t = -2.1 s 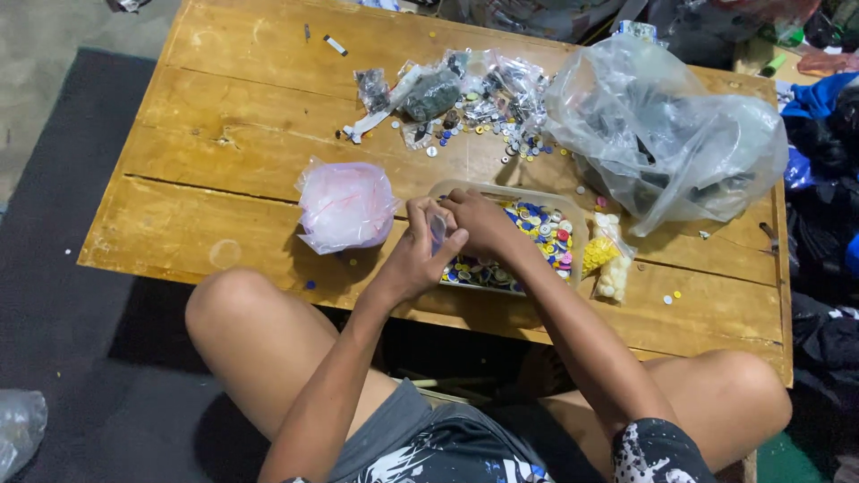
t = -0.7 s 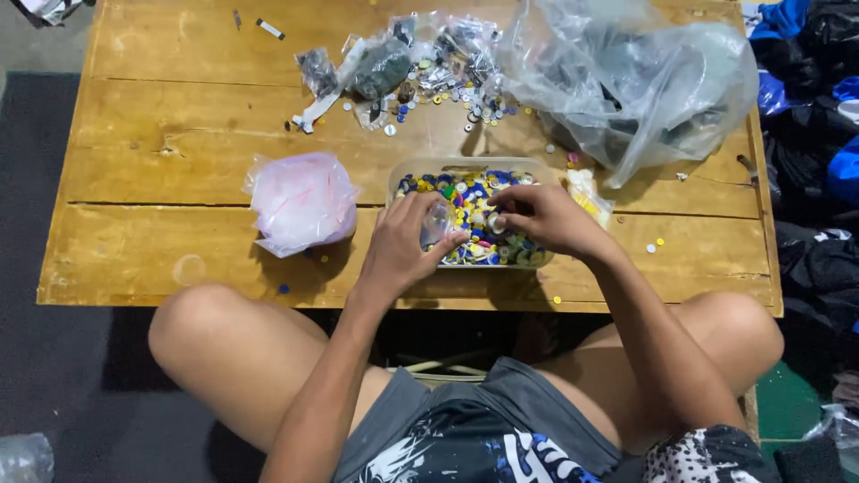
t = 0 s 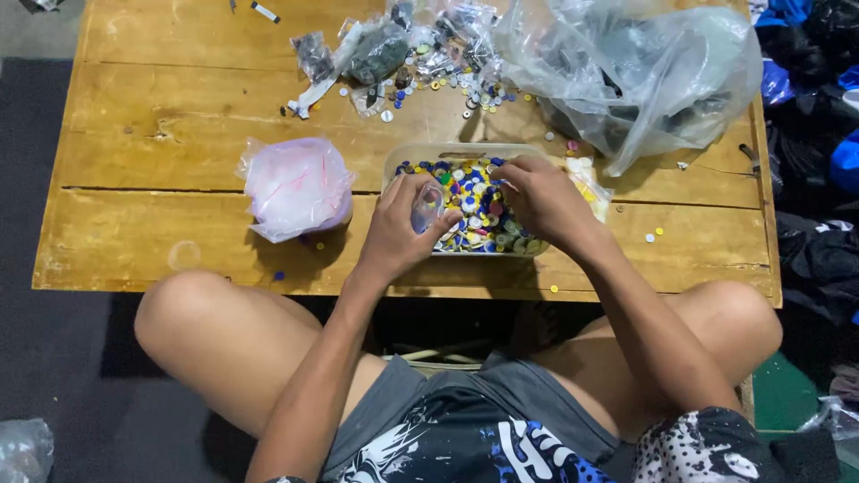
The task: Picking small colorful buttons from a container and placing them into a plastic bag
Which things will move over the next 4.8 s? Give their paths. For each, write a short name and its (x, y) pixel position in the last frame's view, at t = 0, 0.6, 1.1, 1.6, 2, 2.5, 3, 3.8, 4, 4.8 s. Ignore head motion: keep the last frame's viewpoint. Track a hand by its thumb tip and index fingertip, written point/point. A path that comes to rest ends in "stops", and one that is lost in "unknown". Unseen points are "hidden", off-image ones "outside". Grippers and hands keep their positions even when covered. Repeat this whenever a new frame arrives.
small clear plastic bag: (427, 207) (444, 210) (464, 220) (452, 200) (441, 192) (448, 189) (406, 180) (408, 181) (422, 187) (474, 202)
left hand: (461, 216)/(438, 189) (470, 222)/(452, 189) (477, 236)/(471, 197) (481, 198)/(471, 176) (473, 195)/(455, 167) (469, 204)/(457, 171) (436, 170)/(423, 153) (437, 176)/(420, 155) (453, 185)/(438, 163) (489, 213)/(488, 176)
right hand: (505, 193)/(494, 179) (506, 199)/(492, 187) (478, 213)/(469, 204) (510, 162)/(500, 150) (493, 191)/(490, 178) (478, 173)/(474, 158) (460, 177)/(453, 165) (470, 203)/(461, 189) (488, 204)/(475, 190) (498, 196)/(493, 183)

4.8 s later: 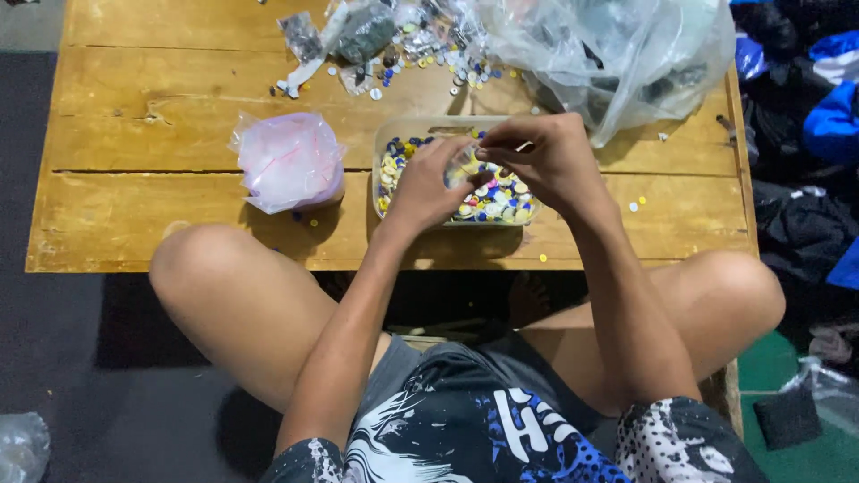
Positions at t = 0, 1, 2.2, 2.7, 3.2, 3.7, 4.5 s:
small clear plastic bag: (462, 166) (463, 174) (412, 165) (406, 167) (400, 178) (427, 187) (423, 167)
left hand: (476, 176)/(474, 141) (489, 182)/(476, 151) (440, 169)/(429, 138) (434, 174)/(423, 143) (430, 184)/(419, 150) (450, 199)/(443, 162) (449, 170)/(441, 154)
right hand: (484, 154)/(478, 140) (548, 65)/(541, 45) (503, 164)/(477, 134) (471, 157)/(459, 145) (490, 161)/(481, 142) (498, 155)/(489, 136) (464, 145)/(459, 134)

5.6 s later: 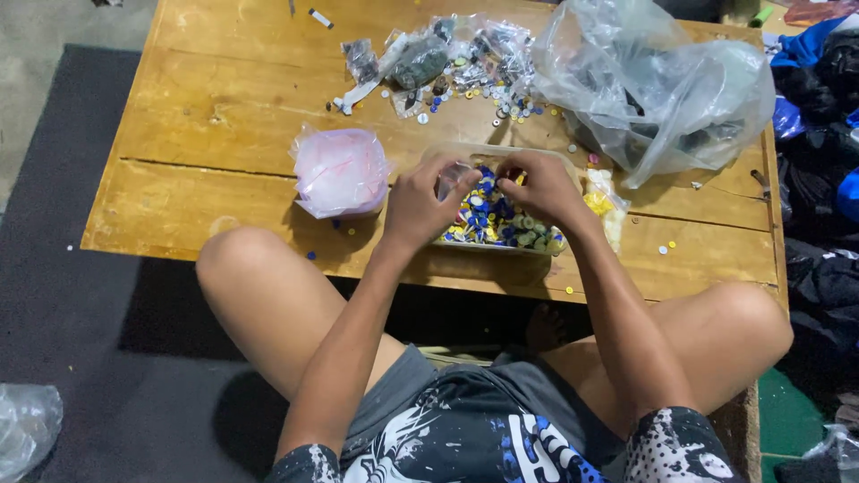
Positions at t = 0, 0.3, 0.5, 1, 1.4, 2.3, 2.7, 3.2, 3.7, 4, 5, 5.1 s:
small clear plastic bag: (450, 180) (472, 186) (478, 190) (484, 198) (483, 200) (464, 185) (463, 186) (480, 193) (460, 180) (461, 174) (471, 182) (471, 182)
left hand: (478, 176)/(468, 162) (491, 191)/(483, 171) (497, 193)/(491, 175) (501, 212)/(498, 173) (494, 218)/(496, 172) (490, 196)/(480, 161) (488, 194)/(477, 163) (495, 207)/(484, 175) (490, 182)/(482, 163) (490, 174)/(471, 150) (501, 188)/(482, 167) (499, 187)/(481, 167)
right hand: (499, 182)/(498, 173) (515, 177)/(509, 164) (517, 175)/(515, 160) (506, 180)/(502, 169) (498, 192)/(494, 185) (526, 181)/(521, 176) (503, 212)/(499, 203) (510, 188)/(502, 178) (525, 166)/(516, 157) (485, 172)/(474, 163) (516, 191)/(513, 175) (529, 178)/(524, 161)

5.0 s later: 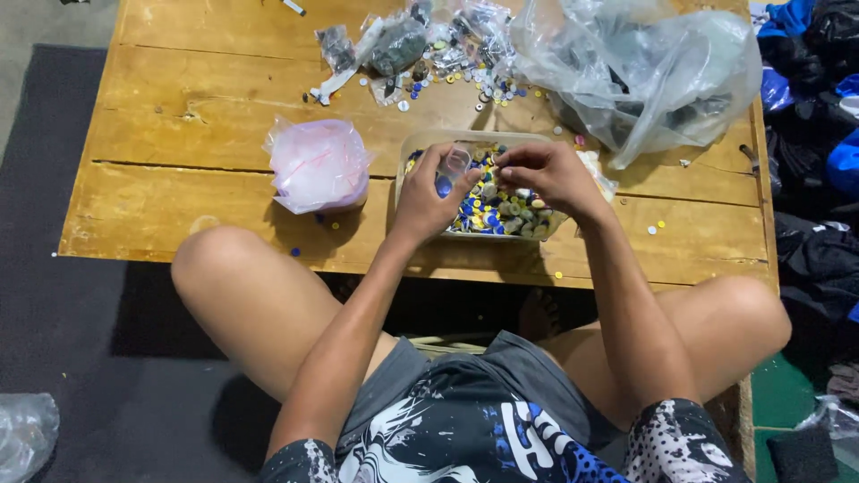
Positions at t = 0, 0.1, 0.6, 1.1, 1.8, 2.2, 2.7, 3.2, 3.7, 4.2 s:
small clear plastic bag: (452, 170) (452, 171) (475, 178) (478, 185) (477, 186) (477, 189) (477, 188) (477, 190) (479, 187) (479, 182)
left hand: (483, 176)/(463, 155) (481, 175)/(462, 155) (494, 191)/(479, 163) (498, 196)/(484, 167) (497, 195)/(483, 170) (492, 203)/(484, 173) (494, 204)/(486, 171) (498, 199)/(488, 172) (499, 194)/(488, 175) (502, 197)/(483, 178)
right hand: (500, 177)/(496, 162) (512, 164)/(506, 146) (504, 174)/(496, 154) (504, 173)/(487, 162) (499, 179)/(495, 168) (492, 183)/(493, 172) (486, 189)/(487, 174) (498, 167)/(501, 156) (506, 149)/(508, 143) (497, 148)/(499, 143)

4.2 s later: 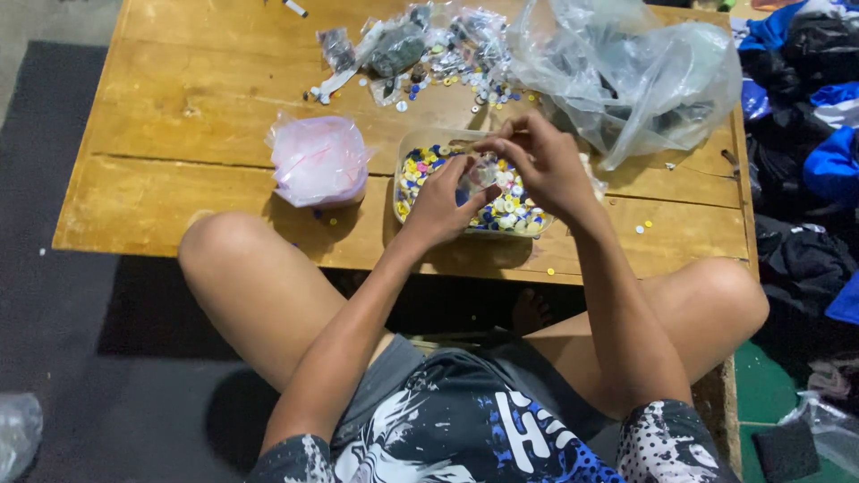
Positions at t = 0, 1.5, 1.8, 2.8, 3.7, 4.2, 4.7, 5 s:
small clear plastic bag: (476, 177) (418, 162) (415, 162) (423, 167) (437, 175) (442, 179) (466, 182) (476, 183)
left hand: (498, 191)/(480, 174) (438, 150)/(420, 146) (433, 151)/(417, 147) (442, 152)/(428, 149) (460, 167)/(443, 159) (466, 174)/(448, 163) (485, 186)/(474, 169) (495, 191)/(486, 175)
right hand: (494, 143)/(497, 139) (460, 177)/(441, 177) (454, 157)/(438, 162) (494, 184)/(489, 161) (494, 176)/(489, 161) (488, 190)/(486, 176) (497, 171)/(494, 154) (499, 169)/(494, 153)

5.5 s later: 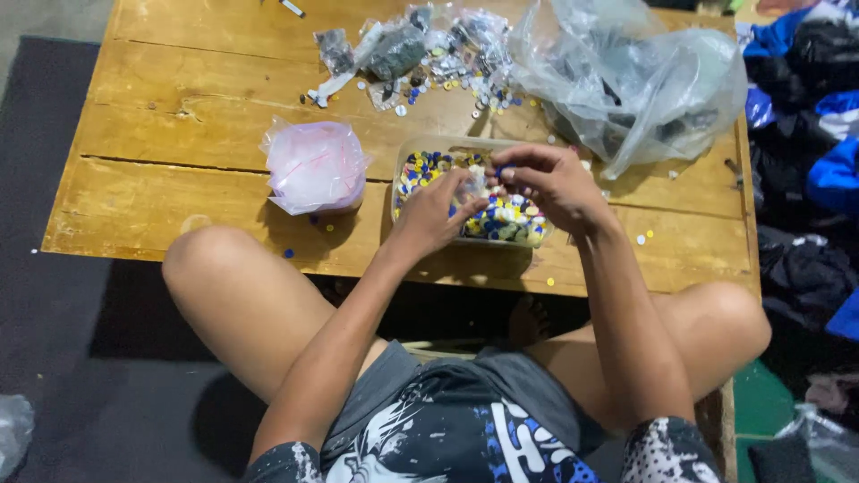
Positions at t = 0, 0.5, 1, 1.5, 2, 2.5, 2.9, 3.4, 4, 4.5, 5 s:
right hand: (501, 177)/(495, 159) (492, 193)/(484, 183) (489, 181)/(480, 174) (480, 181)/(472, 169) (488, 161)/(477, 156) (514, 173)/(502, 155) (489, 182)/(469, 168) (495, 167)/(480, 158) (487, 165)/(478, 167) (495, 167)/(483, 174) (503, 149)/(483, 169)

